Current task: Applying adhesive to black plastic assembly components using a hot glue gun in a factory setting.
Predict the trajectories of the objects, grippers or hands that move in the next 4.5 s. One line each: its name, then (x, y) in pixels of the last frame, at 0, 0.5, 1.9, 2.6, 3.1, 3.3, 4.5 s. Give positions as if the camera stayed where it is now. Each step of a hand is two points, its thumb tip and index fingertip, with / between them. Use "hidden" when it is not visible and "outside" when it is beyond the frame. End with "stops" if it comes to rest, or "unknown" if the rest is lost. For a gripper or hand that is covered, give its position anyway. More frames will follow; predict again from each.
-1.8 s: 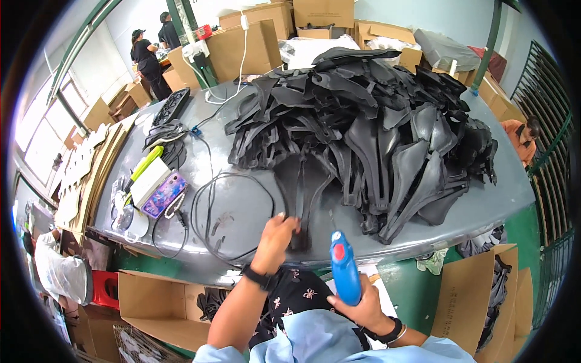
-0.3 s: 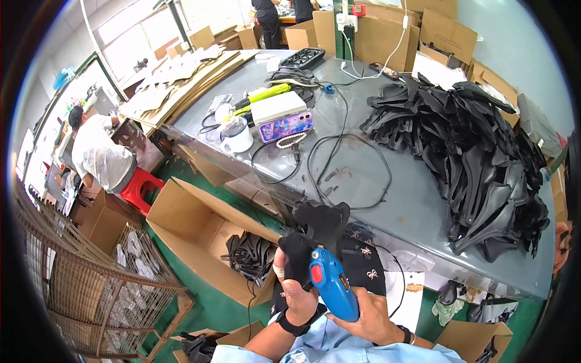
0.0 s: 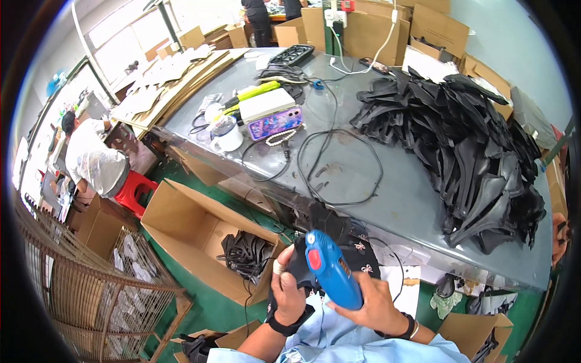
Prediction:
blue electric hand tool: (332, 270) (381, 201) (334, 276) (330, 280) (330, 282) (328, 285) (331, 282)
black saddle-shaped piece: (309, 243) (323, 263) (229, 266) (227, 277) (223, 235) (244, 230) (267, 278)
left hand: (281, 274)/(286, 248) (355, 305)/(361, 288) (270, 247)/(278, 229) (280, 249)/(271, 233) (290, 254)/(291, 237) (296, 261)/(303, 243) (264, 235)/(260, 223)
right hand: (329, 303)/(349, 275) (354, 244)/(372, 224) (339, 305)/(351, 279) (329, 312)/(344, 286) (337, 310)/(348, 286) (334, 314)/(347, 289) (329, 327)/(345, 289)

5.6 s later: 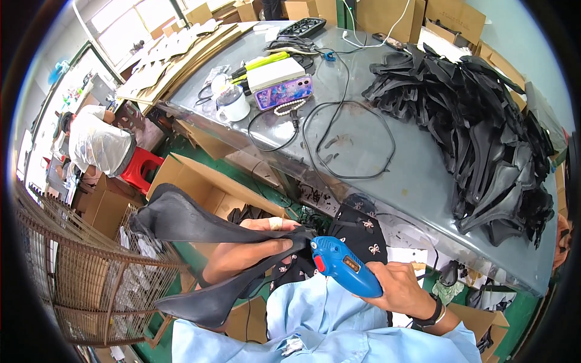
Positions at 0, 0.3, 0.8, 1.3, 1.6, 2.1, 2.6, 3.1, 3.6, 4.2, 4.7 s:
blue electric hand tool: (345, 267) (340, 271) (334, 265) (332, 263) (330, 264) (329, 259) (328, 261) (328, 258) (326, 264) (354, 219) (367, 213)
black saddle-shaped piece: (218, 243) (222, 246) (241, 227) (254, 240) (258, 243) (259, 239) (260, 243) (261, 237) (275, 237) (321, 285) (316, 282)
left hand: (290, 244)/(296, 227) (300, 251)/(309, 235) (292, 247)/(298, 224) (257, 222)/(242, 202) (269, 227)/(250, 207) (280, 228)/(262, 207) (270, 228)/(252, 207) (284, 228)/(271, 209) (292, 242)/(301, 225) (347, 271)/(328, 246) (308, 239)/(312, 244)
right hand: (358, 296)/(366, 270) (361, 298)/(363, 273) (343, 296)/(353, 270) (334, 300)/(349, 269) (330, 303)/(345, 271) (330, 294)/(347, 265) (328, 300)/(345, 268) (331, 294)/(347, 266) (331, 297)/(346, 268) (347, 268)/(358, 235) (354, 263)/(364, 234)

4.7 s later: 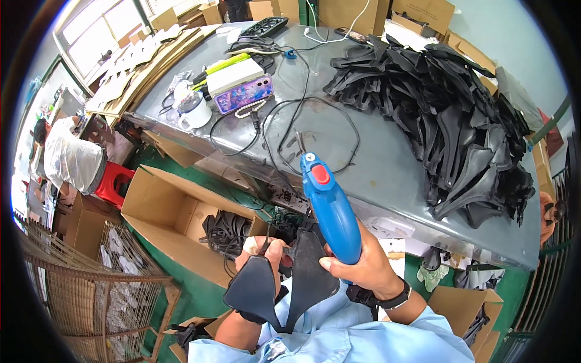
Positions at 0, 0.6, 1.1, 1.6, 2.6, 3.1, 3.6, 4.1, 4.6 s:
blue electric hand tool: (331, 210) (322, 231) (313, 250) (317, 256) (319, 245) (392, 233) (421, 196) (406, 169) (413, 164)
black saddle-shaped piece: (289, 284) (222, 233) (212, 239) (198, 228) hidden hidden hidden hidden hidden
black saddle-shaped piece: hidden hidden hidden hidden hidden (418, 137) (396, 145) (377, 115) (333, 194)
left hand: (275, 242)/(280, 246) (225, 243)/(239, 218) (211, 247)/(217, 223) (233, 235)/(232, 216) (228, 214)/(231, 213) (425, 158)/(415, 160) (363, 164)/(359, 164) (333, 126)/(336, 130) (320, 261)/(326, 252)
right hand: (323, 262)/(331, 231) (314, 274)/(338, 239) (313, 288)/(331, 257) (334, 282)/(338, 259) (319, 278)/(334, 252) (369, 259)/(391, 247) (396, 219)/(412, 208) (385, 188)/(401, 182) (385, 206)/(404, 174)

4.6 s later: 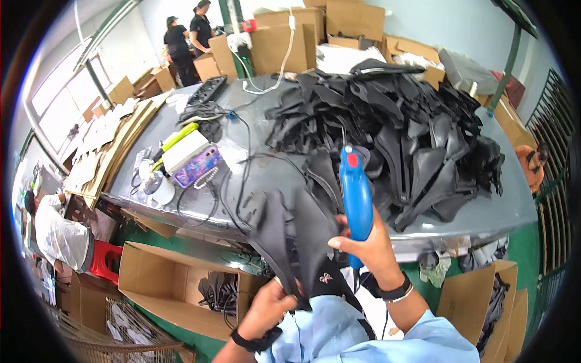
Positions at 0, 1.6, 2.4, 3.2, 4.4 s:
blue electric hand tool: (356, 195) (282, 307) (283, 254) (286, 249) (280, 300)
black saddle-shaped piece: (290, 240) (231, 270) (266, 299) (223, 309) (175, 311)
left hand: (298, 300)/(301, 291) (228, 316)/(221, 283) (256, 304)/(250, 288) (228, 300)/(247, 273) (199, 290)/(203, 274)
right hand: (336, 240)/(351, 206) (289, 341)/(300, 307) (280, 304)/(295, 268) (275, 303)/(289, 268) (292, 331)/(298, 300)

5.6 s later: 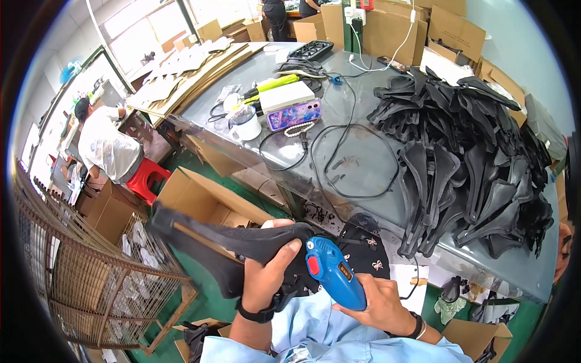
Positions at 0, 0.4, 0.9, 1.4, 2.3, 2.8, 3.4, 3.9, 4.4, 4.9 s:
blue electric hand tool: (336, 273) (332, 279) (331, 278) (324, 278) (340, 276) (344, 281) (329, 284) (333, 275) stops
black saddle-shaped piece: (231, 247) (259, 223) (283, 247) (270, 259) (240, 271) (223, 248) (234, 246) (258, 242) (269, 255) (276, 252)
left hand: (293, 240)/(289, 225) (304, 258)/(312, 237) (329, 263)/(329, 251) (284, 227)/(289, 208) (298, 250)/(296, 231) (299, 259)/(305, 246) (309, 260)/(321, 243) (262, 222)/(251, 203) (280, 241)/(265, 226) (295, 243)/(289, 226)
right hand: (334, 311)/(354, 280) (333, 313)/(348, 283) (330, 324)/(345, 284) (327, 320)/(340, 286) (341, 313)/(357, 280) (361, 305)/(364, 282) (341, 312)/(349, 286) (335, 308)/(350, 279) (329, 312)/(345, 282) (341, 302)/(352, 275)

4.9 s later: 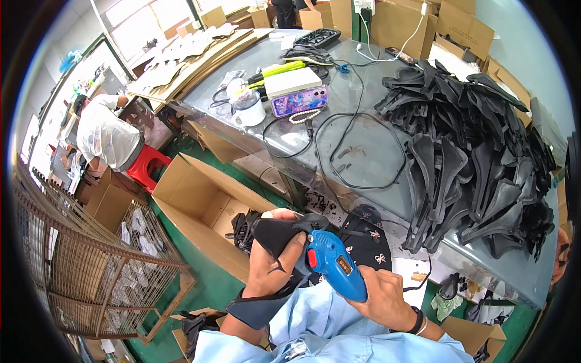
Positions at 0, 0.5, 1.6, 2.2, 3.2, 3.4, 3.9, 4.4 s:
blue electric hand tool: (336, 265) (337, 261) (343, 266) (345, 261) (413, 246) (429, 227) (439, 207) (418, 206)
black saddle-shaped piece: (280, 243) (288, 284) (257, 227) (268, 217) hidden hidden hidden hidden
black saddle-shaped piece: (434, 177) (434, 177) (434, 177) (434, 177) (438, 173) (436, 160) (380, 214) (361, 247)
left hand: (299, 235)/(294, 216) (317, 274)/(323, 252) (270, 235)/(271, 225) (265, 221)/(267, 220) (433, 195)/(420, 190) (424, 167)/(423, 172) (354, 271)/(360, 264) (354, 279)/(360, 273)
right hand: (344, 296)/(357, 269) (344, 295)/(358, 265) (347, 293)/(361, 270) (346, 290)/(362, 266) (386, 268)/(407, 260) (402, 248)/(419, 240) (411, 232)/(424, 226) (392, 233)/(411, 226)

